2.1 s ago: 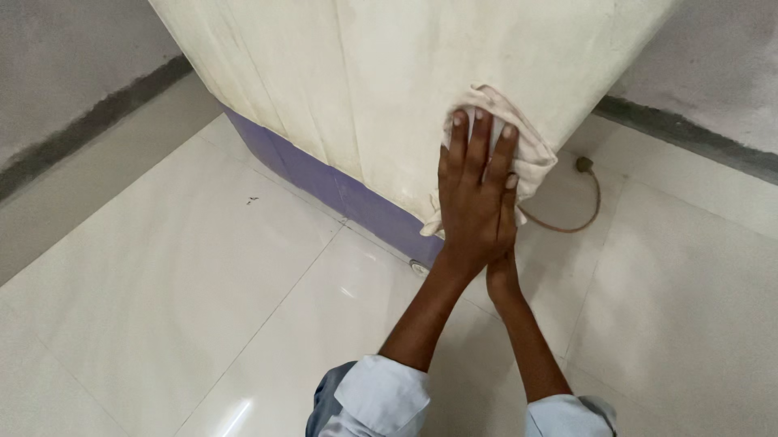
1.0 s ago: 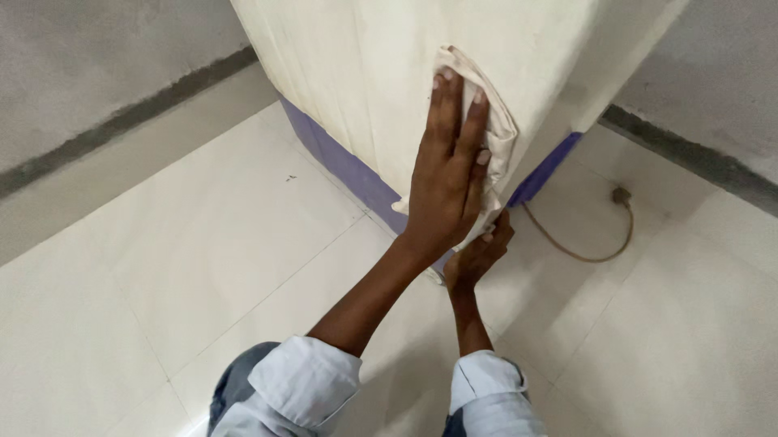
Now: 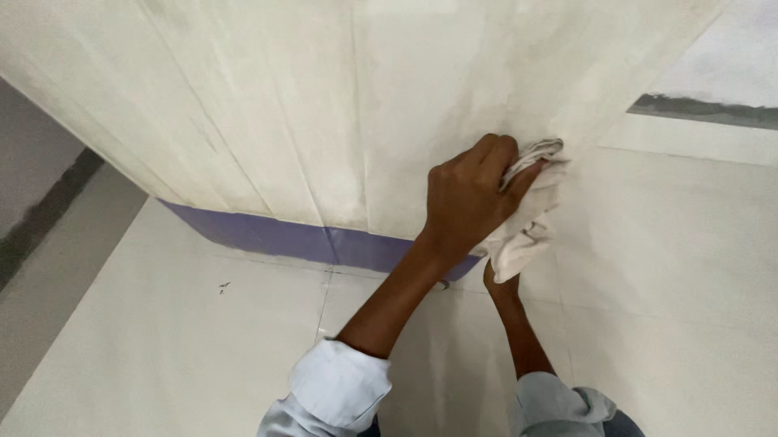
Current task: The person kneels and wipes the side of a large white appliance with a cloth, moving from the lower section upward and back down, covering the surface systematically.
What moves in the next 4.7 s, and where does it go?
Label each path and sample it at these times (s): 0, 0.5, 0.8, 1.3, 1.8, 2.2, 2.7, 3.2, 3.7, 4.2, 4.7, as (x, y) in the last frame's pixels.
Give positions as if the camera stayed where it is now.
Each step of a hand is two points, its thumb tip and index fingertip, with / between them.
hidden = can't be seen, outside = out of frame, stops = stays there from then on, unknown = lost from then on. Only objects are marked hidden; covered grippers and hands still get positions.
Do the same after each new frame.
off-white cloth: (525, 206) (572, 214) (569, 253) (607, 259) (555, 229) (532, 222) (516, 233) (521, 241) (512, 231) (485, 219) (467, 215)
left hand: (542, 161)/(515, 159) (585, 175)/(549, 191) (596, 186)/(566, 194) (584, 188)/(564, 182) (590, 167)/(563, 181) (555, 168)/(538, 171) (503, 214)/(509, 205) (529, 249)/(520, 210) (452, 208)/(461, 196) (441, 149)/(443, 146) (424, 161)/(456, 147)
right hand: (504, 217)/(500, 213) (529, 254)/(588, 208) (595, 267)/(581, 242) (678, 261)/(653, 246) (549, 218)/(585, 207) (557, 207)/(560, 198) (541, 217)/(543, 203) (537, 215)/(540, 202) (565, 208)/(569, 201) (539, 204)/(529, 189) (521, 220)/(517, 197)

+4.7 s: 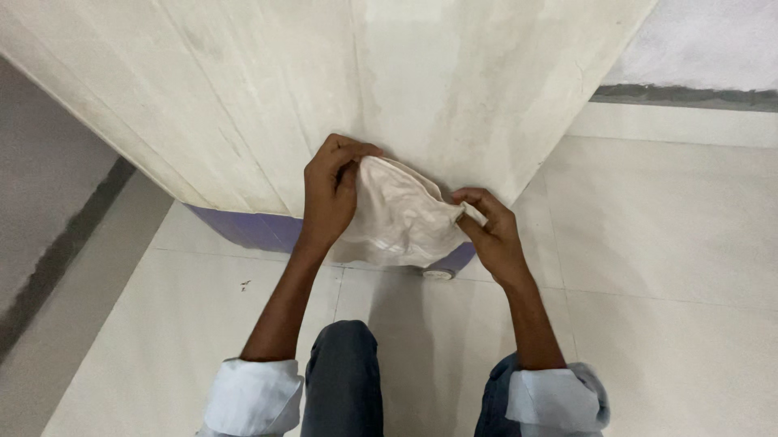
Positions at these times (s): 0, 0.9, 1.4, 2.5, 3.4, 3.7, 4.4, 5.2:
off-white cloth: (399, 215) (395, 215) (436, 223) (457, 218) (465, 169) (500, 152) (468, 164) (453, 185)
left hand: (350, 166)/(376, 152) (386, 168)/(376, 159) (360, 177)/(348, 174) (386, 201)/(387, 191) (448, 170)/(455, 121) (471, 155)/(495, 124) (412, 90)/(413, 39) (393, 88)/(402, 34)
right hand: (459, 219)/(453, 197) (436, 222)/(432, 212) (486, 201)/(491, 196) (523, 172)/(536, 162) (451, 207)/(450, 183) (460, 179)/(474, 153) (457, 139)/(463, 139) (435, 159)/(426, 140)

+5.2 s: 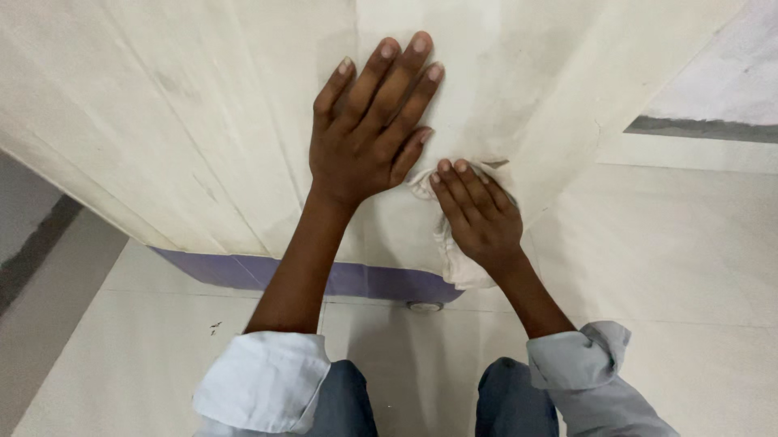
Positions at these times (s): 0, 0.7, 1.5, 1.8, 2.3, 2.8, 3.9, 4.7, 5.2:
off-white cloth: (468, 218) (477, 210) (506, 160) (552, 148) (524, 122) (506, 123) (570, 104) (527, 86) (539, 92)
right hand: (448, 191)/(439, 172) (469, 175)/(456, 158) (503, 129)/(490, 95) (540, 116)/(562, 73) (529, 84)/(516, 35) (497, 80)/(484, 37) (560, 66)/outside (466, 60)/outside (461, 86)/outside

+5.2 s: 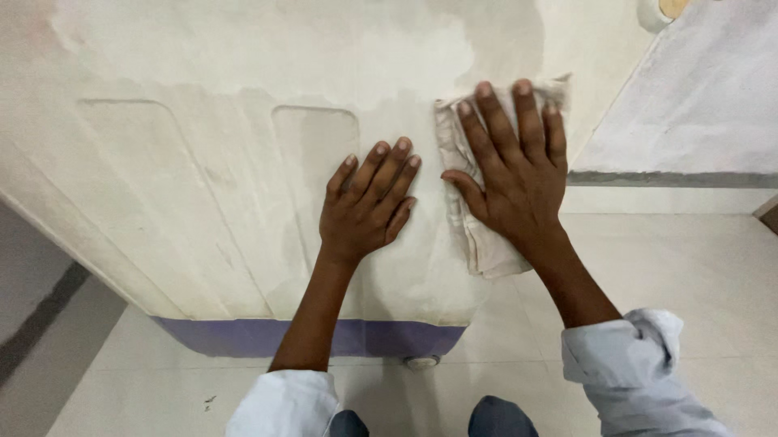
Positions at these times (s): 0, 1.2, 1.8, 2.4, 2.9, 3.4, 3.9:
off-white cloth: (498, 170) (512, 111) (515, 105) (538, 111) (527, 125) (516, 128) hidden
right hand: (442, 168)/(465, 101) (458, 91)/(473, 12) (511, 46)/outside (538, 59)/(526, 6) (518, 89)/(516, 53) (529, 77)/(518, 55) unknown

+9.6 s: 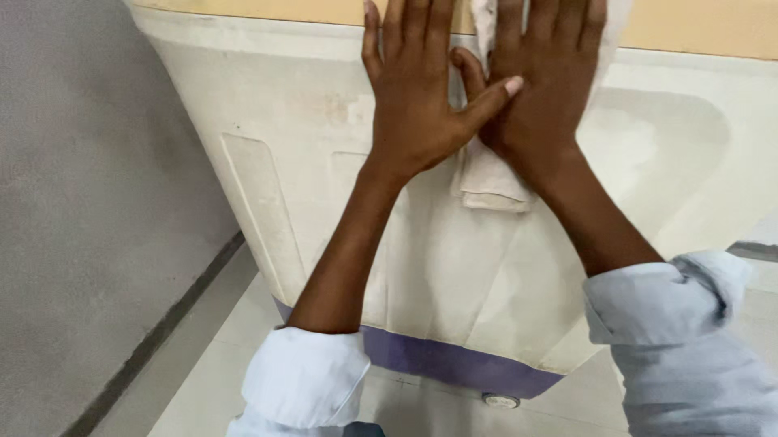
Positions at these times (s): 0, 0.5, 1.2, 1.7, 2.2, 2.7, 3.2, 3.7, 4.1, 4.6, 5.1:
off-white cloth: (523, 103) (508, 106) (642, 124) (515, 100) (661, 121) (600, 191) (601, 168) (589, 201) (637, 166) (560, 175) (625, 200)
left hand: (514, 85)/outside (492, 94)/outside (517, 96)/(487, 4) (509, 94)/outside (486, 102)/(490, 8) (488, 97)/(482, 22) (440, 93)/(460, 24) (435, 94)/(456, 38) (440, 85)/(453, 21) (445, 80)/(463, 10) (440, 73)/(453, 10)
right hand: (470, 43)/outside (461, 59)/outside (643, 57)/outside (472, 26)/outside (618, 74)/outside (559, 171)/(656, 118) (541, 142)/(601, 58) (533, 188)/(616, 118) (592, 128)/(688, 37) (512, 165)/(594, 91) (597, 182)/(683, 126)

